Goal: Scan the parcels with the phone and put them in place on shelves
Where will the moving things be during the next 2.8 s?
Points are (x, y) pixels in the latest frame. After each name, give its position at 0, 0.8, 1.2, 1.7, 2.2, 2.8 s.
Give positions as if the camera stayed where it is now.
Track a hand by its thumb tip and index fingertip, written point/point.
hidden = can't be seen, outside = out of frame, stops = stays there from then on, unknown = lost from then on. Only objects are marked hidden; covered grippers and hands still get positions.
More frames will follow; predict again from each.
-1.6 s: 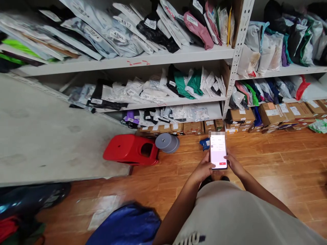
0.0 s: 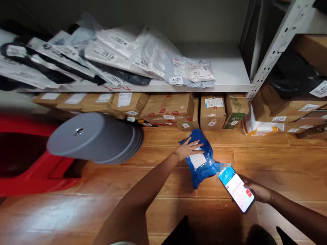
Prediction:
smartphone: (236, 189) (194, 172) (193, 173) (195, 173) (198, 170) (198, 171)
blue plastic parcel with white label: (199, 159) (190, 157) stops
left hand: (191, 153)/(205, 153) (170, 156)/(172, 154) (170, 157)/(172, 154) (172, 158)/(174, 155) (174, 157)/(176, 155) (176, 155)/(177, 153)
right hand: (244, 189)/(231, 179) (195, 166)/(193, 162) (193, 169)/(193, 163) (198, 186)/(194, 162) (203, 188)/(197, 161) (201, 190)/(198, 161)

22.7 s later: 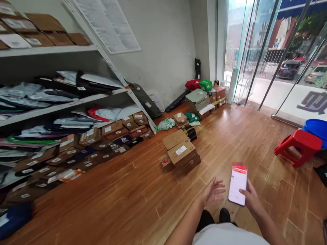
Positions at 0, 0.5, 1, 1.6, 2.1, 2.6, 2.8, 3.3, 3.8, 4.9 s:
smartphone: (238, 185) (213, 162) (207, 162) (204, 161) (204, 161) (204, 160) (205, 159) (206, 157) (213, 154) (216, 154)
left hand: (213, 176)/(220, 182) (203, 161)/(212, 158) (200, 161)/(203, 157) (194, 159)/(204, 156) (194, 160)/(203, 156) (198, 161)/(202, 155) (201, 161)/(201, 155) (201, 158)/(203, 153) (207, 154)/(212, 149) (211, 153)/(216, 149)
right hand: (238, 188)/(239, 177) (212, 157)/(212, 155) (205, 150)/(206, 154) (205, 172)/(203, 159) (204, 171)/(202, 158) (207, 163)/(202, 158) (207, 161)/(203, 157) (206, 162)/(206, 153) (215, 156)/(213, 152) (212, 162)/(216, 151)

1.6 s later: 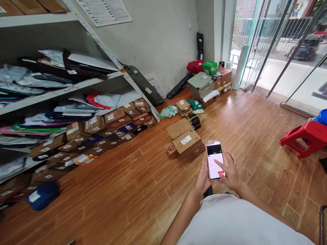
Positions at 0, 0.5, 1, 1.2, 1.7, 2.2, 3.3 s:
smartphone: (216, 161) (215, 160) (216, 159) (216, 158) (217, 155) (225, 153) (229, 153)
left hand: (205, 159)/(215, 154) (205, 159)/(214, 153) (210, 161)/(212, 153) (213, 161)/(211, 152) (212, 157)/(213, 149) (219, 154)/(222, 146) (224, 152)/(227, 146)
right hand: (219, 174)/(215, 159) (217, 173)/(214, 158) (219, 164)/(214, 157) (220, 162)/(215, 155) (218, 162)/(217, 150) (227, 156)/(224, 150) (225, 162)/(229, 149)

